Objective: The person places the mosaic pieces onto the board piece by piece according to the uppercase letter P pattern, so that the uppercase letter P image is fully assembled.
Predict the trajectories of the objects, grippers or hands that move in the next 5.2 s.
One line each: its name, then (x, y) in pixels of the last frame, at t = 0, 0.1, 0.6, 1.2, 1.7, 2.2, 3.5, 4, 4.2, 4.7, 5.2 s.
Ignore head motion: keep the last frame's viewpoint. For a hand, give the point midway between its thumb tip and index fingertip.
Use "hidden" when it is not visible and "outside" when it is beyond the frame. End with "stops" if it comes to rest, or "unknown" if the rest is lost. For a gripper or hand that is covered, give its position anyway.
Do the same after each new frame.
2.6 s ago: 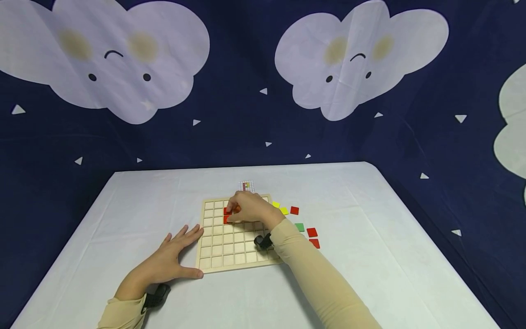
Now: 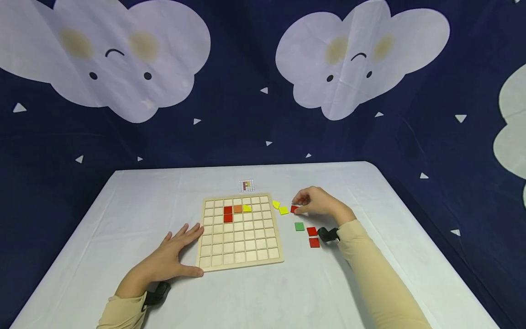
red square tile: (294, 209) (294, 209) (295, 209) (294, 209) (294, 208) (286, 201) (253, 206) (242, 214) (237, 217) (229, 223) (228, 225)
right hand: (294, 209) (296, 210) (298, 212) (298, 211) (297, 211) (290, 203) (258, 209) (246, 216) (242, 219) (234, 226) (232, 228)

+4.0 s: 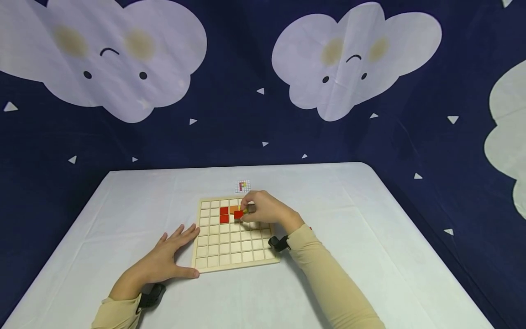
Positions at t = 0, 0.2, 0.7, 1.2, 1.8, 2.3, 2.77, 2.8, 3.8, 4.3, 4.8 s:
red square tile: (238, 215) (234, 217) (225, 224) (224, 226) stops
right hand: (243, 216) (238, 219) (230, 226) (229, 229) (228, 230) (228, 229) (227, 230) (227, 229) (273, 213) (302, 224) (310, 234)

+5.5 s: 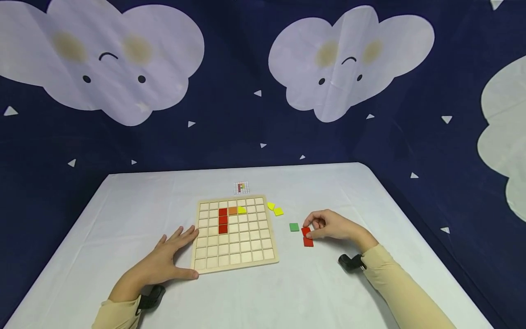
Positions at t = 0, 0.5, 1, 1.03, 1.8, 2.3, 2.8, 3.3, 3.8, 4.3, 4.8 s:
red square tile: (306, 231) (306, 230) (306, 229) (306, 229) (307, 227) (306, 226) (301, 217) (278, 212) (257, 215) (240, 219) (230, 227)
right hand: (307, 234) (307, 232) (308, 231) (308, 231) (309, 230) (310, 230) (305, 221) (280, 216) (260, 218) (244, 223) (232, 230)

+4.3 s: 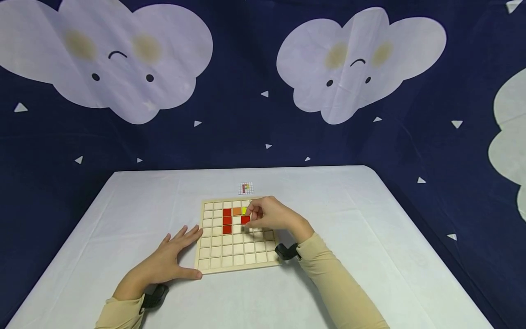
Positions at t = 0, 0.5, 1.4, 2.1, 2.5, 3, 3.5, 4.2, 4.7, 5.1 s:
red square tile: (245, 220) (234, 227) (227, 238) stops
right hand: (248, 224) (237, 230) (230, 241) (229, 241) (230, 240) (244, 232) (271, 225) (301, 233) (312, 241) (316, 244)

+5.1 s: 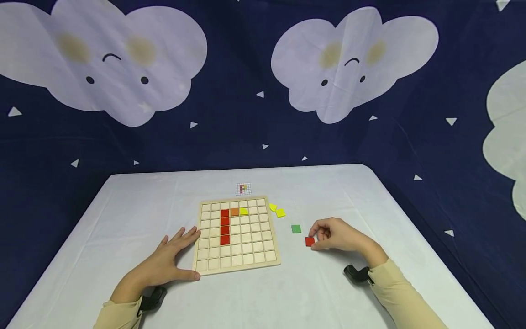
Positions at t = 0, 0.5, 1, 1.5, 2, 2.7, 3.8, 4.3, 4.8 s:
red square tile: (310, 241) (310, 241) (310, 241) (307, 240) (298, 235) (267, 231) (228, 247) (225, 249) (225, 250)
right hand: (313, 244) (314, 245) (315, 245) (312, 244) (302, 238) (271, 234) (233, 250) (229, 253) (228, 252)

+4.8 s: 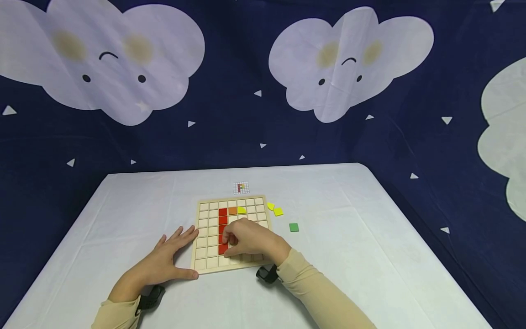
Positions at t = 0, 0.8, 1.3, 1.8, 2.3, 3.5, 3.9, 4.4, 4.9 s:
right hand: (226, 251) (230, 247) (258, 228) (281, 222) (293, 224) (301, 230) (300, 230) (297, 229) (293, 229)

